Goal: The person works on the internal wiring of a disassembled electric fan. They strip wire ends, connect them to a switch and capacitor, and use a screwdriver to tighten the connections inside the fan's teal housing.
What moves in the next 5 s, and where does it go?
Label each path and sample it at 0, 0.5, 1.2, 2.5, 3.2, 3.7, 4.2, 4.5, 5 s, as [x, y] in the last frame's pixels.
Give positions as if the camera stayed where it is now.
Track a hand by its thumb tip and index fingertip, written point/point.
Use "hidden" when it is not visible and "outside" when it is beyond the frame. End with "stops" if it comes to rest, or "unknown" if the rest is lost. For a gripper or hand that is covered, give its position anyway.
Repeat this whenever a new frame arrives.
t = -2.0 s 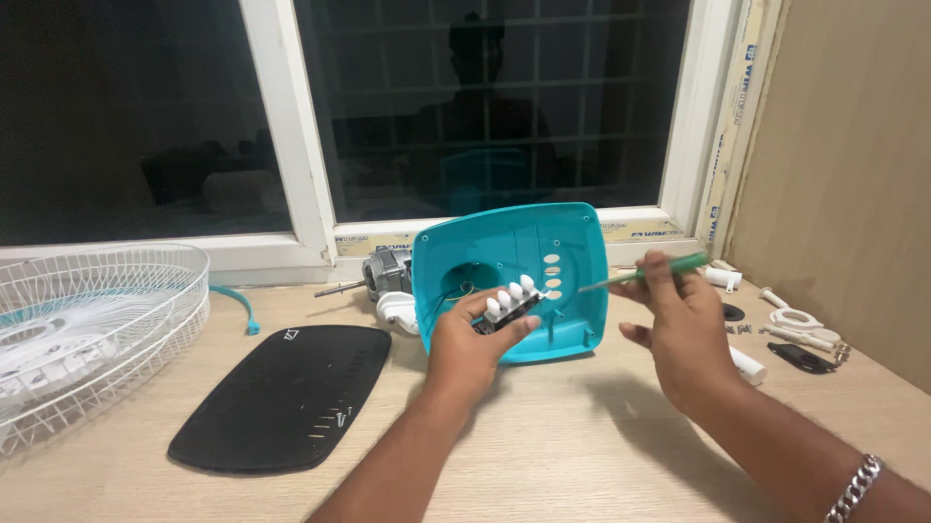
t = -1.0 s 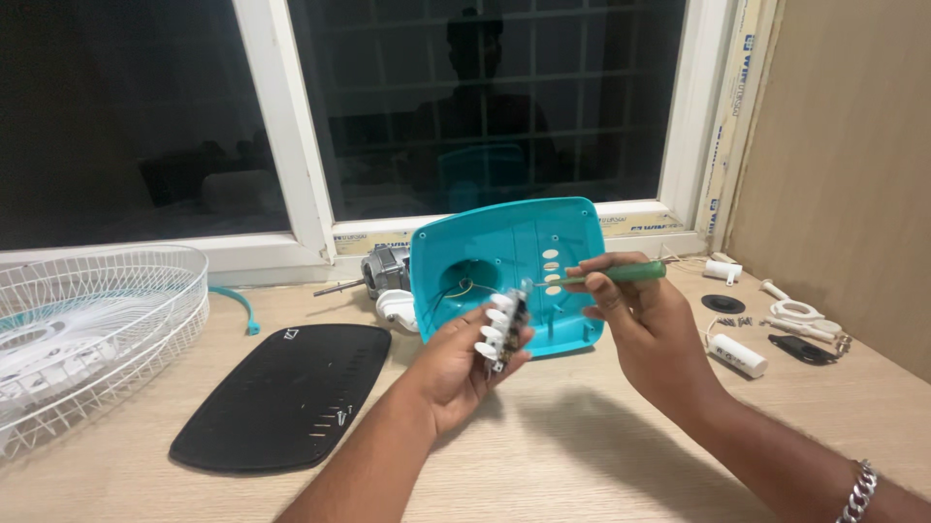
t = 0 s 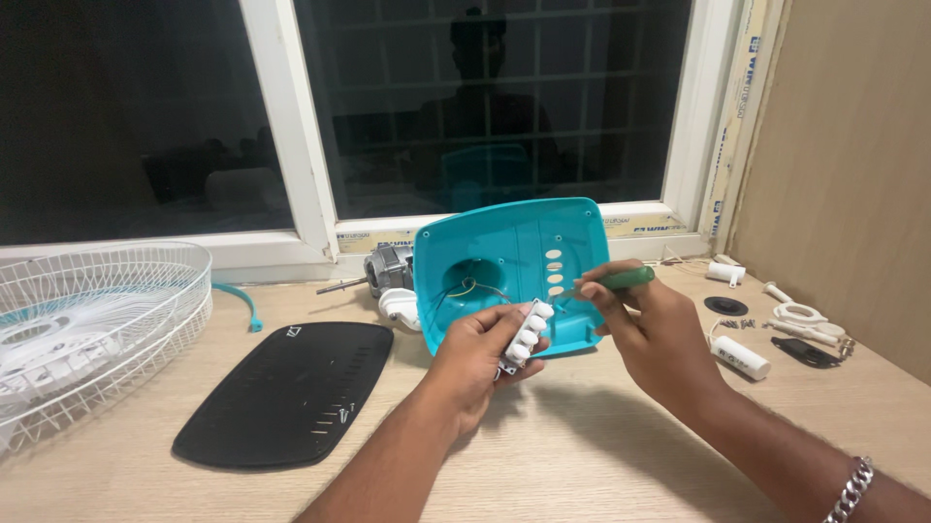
black switch with four white push buttons: [525, 337] [503, 326] [510, 319] [512, 315] [521, 320] [519, 314] [517, 317] [509, 321] [533, 330]
green-handled screwdriver: [607, 285] [612, 283] [576, 306] [554, 305] [564, 306] [566, 308] [570, 305] [581, 291] [584, 287]
left hand: [521, 308]/[539, 316] [491, 309]/[505, 294] [490, 293]/[497, 278] [489, 294]/[495, 280] [491, 283]/[514, 284] [501, 287]/[503, 277] [494, 291]/[500, 285] [488, 288]/[500, 288] [503, 297]/[521, 292]
right hand: [591, 293]/[590, 284] [607, 281]/[595, 278] [562, 315]/[563, 304] [558, 324]/[546, 265] [555, 323]/[544, 284] [552, 318]/[554, 256] [561, 319]/[562, 253] [598, 276]/[599, 249] [590, 284]/[591, 255]

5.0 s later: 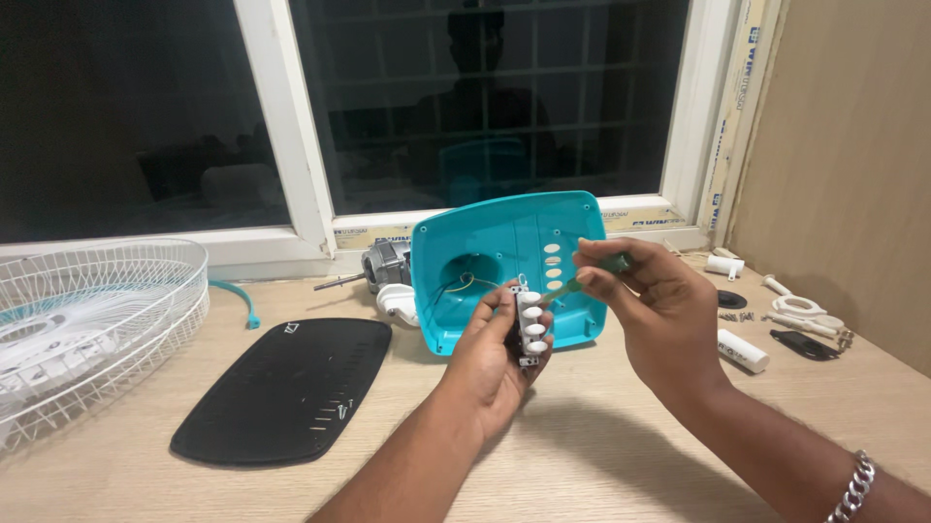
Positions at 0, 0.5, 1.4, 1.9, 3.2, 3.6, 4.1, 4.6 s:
black switch with four white push buttons: [531, 324] [530, 322] [521, 320] [525, 315] [516, 305] [547, 291] [551, 305] [553, 305]
green-handled screwdriver: [582, 280] [577, 281] [567, 287] [582, 286] [591, 364] [598, 371] stops
left hand: [501, 291]/[519, 286] [501, 292]/[518, 287] [500, 292]/[511, 281] [504, 289]/[513, 269] [492, 287]/[497, 273] [533, 314]/[504, 275] [543, 327]/[528, 297] [558, 333]/[528, 277]
right hand: [589, 277]/[589, 248] [576, 289]/[573, 258] [575, 286]/[560, 243] [593, 263]/[606, 243] [552, 375]/[556, 333] [561, 320]/[566, 258] [567, 320]/[561, 286] [573, 320]/[568, 283]

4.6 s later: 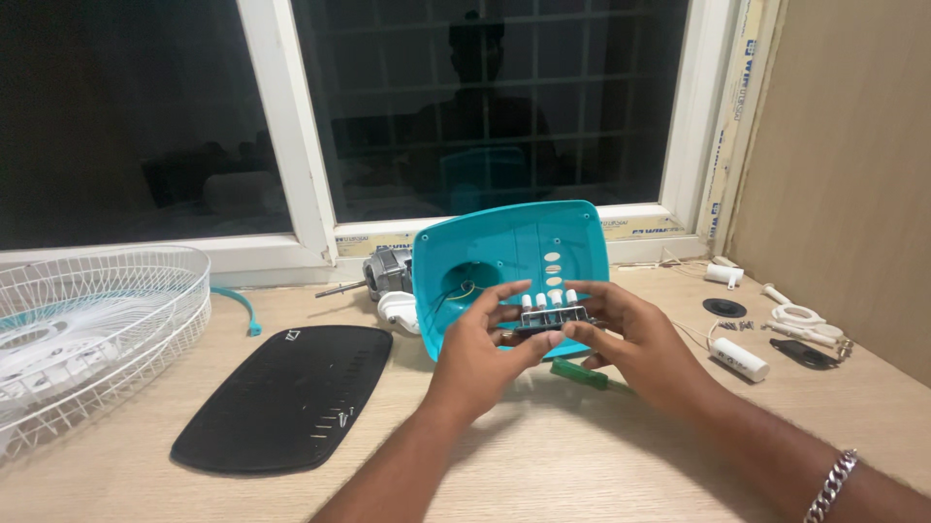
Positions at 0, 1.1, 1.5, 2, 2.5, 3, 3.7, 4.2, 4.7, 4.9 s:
black switch with four white push buttons: [551, 312] [560, 325] [559, 330] [557, 328] [543, 321] [538, 327] [554, 330] [555, 335] [564, 339] [565, 341]
left hand: [556, 340]/[526, 284] [555, 338]/[517, 292] [557, 343]/[522, 295] [554, 343]/[522, 296] [558, 345]/[532, 289] [555, 349]/[542, 312] [548, 348]/[529, 297] [547, 354]/[528, 308] [553, 359]/[525, 306] [553, 360]/[526, 307]
right hand: [571, 328]/[566, 290] [564, 352]/[562, 305] [566, 350]/[557, 312] [560, 344]/[561, 320] [573, 324]/[563, 303] [571, 331]/[556, 313] [558, 358]/[560, 312] [563, 355]/[556, 318] [549, 361]/[561, 313] [549, 363]/[557, 319]

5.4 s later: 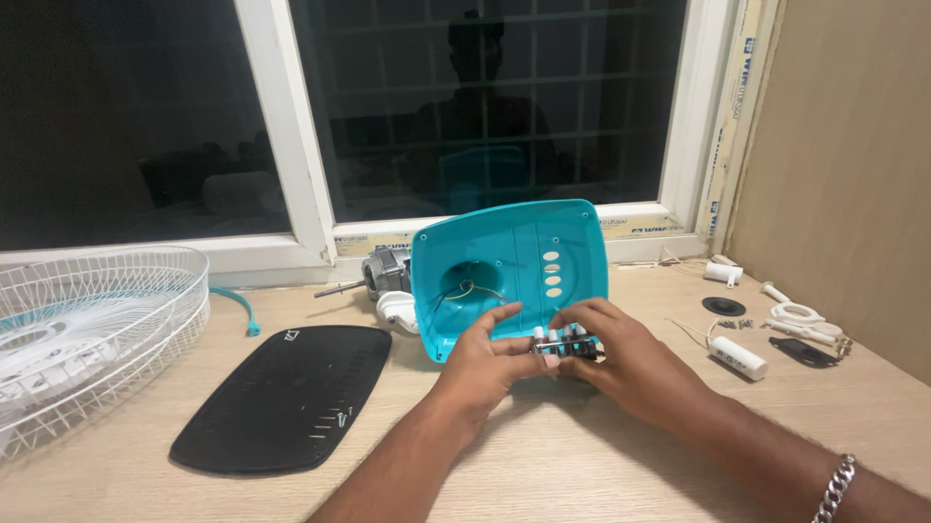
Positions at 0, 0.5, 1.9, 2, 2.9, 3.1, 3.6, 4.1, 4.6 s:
black switch with four white push buttons: [566, 344] [541, 304] [554, 317] [554, 317] [571, 321] [572, 323] [571, 320] [577, 328] [582, 338]
left hand: [555, 366]/[517, 309] [531, 326]/[516, 289] [517, 328]/[517, 319] [514, 328]/[516, 321] [529, 335]/[533, 328] [533, 338]/[535, 332] [527, 337]/[531, 330] [535, 342]/[541, 335] [538, 355]/[544, 347]
right hand: [547, 366]/[551, 328] [579, 299]/[571, 314] [574, 345]/[571, 299] [573, 347]/[571, 302] [568, 357]/[570, 300] [574, 352]/[572, 305] [563, 366]/[561, 283] [564, 359]/[564, 305] [559, 369]/[558, 310]

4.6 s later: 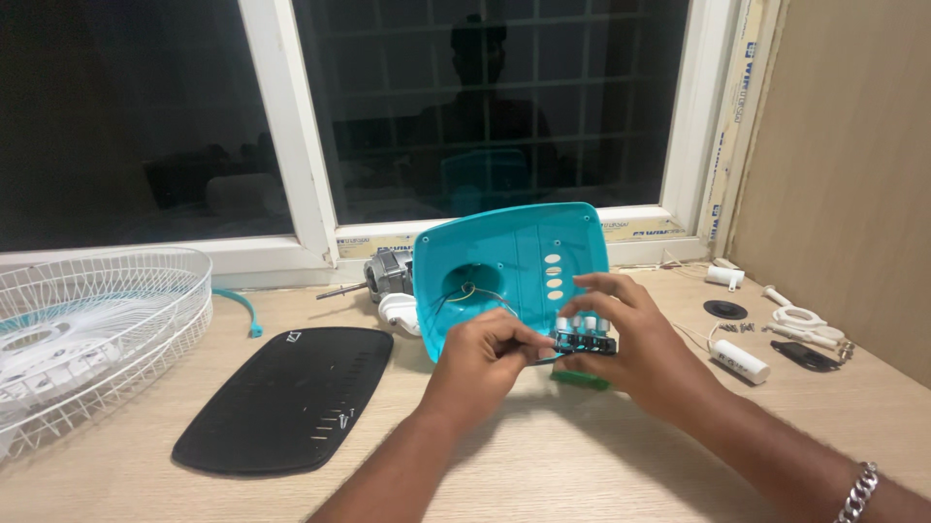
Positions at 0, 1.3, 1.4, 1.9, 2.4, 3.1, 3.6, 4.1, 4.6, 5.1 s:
black switch with four white push buttons: [585, 338] [583, 332] [582, 332] [575, 324] [580, 324] [583, 332] [555, 302] [557, 308] [532, 305] [555, 318]
left hand: [541, 355]/[547, 348] [536, 343]/[549, 336] [536, 342]/[551, 335] [532, 337]/[536, 333] [537, 340]/[543, 336] [541, 345]/[549, 337] [518, 321]/[521, 313] [529, 331]/[514, 287] [514, 319]/[512, 296] [530, 336]/[526, 310]
right hand: [562, 369]/[561, 311] [551, 356]/[557, 298] [556, 357]/[557, 309] [557, 365]/[563, 294] [567, 354]/[570, 306] [560, 363]/[556, 310] [568, 335]/[583, 287] [583, 321]/[573, 303] [592, 331]/[602, 324] [584, 337]/[578, 290]

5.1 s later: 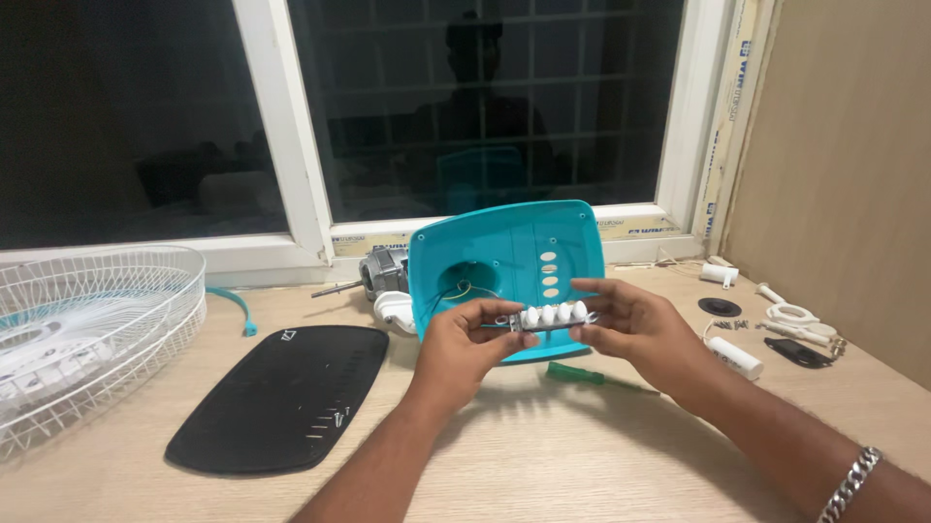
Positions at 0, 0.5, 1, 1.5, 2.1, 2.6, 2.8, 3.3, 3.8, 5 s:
black switch with four white push buttons: [551, 317] [538, 303] [532, 292] [536, 299] [575, 312] [693, 331] [722, 355] [706, 372] hidden [702, 374]
green-handled screwdriver: [599, 378] [599, 378] [599, 378] [599, 378] [599, 378] [599, 378] [607, 379] [604, 345] [606, 292] [539, 281]
left hand: [526, 334]/[523, 308] [512, 313]/[502, 282] [508, 302]/[494, 274] [511, 309]/[508, 281] [551, 321]/[528, 278] [582, 373]/[575, 340] [586, 391]/[587, 359] [585, 352]/[588, 327] [572, 295]/[543, 271] [501, 302]/[498, 264]
right hand: [580, 335]/[574, 289] [578, 327]/[570, 299] [589, 309]/[569, 290] [593, 307]/[568, 301] [575, 337]/[579, 303] [682, 308]/[687, 300] [705, 330]/[710, 326] [693, 347]/[718, 345] [606, 261]/[589, 297] [523, 286]/[522, 287]

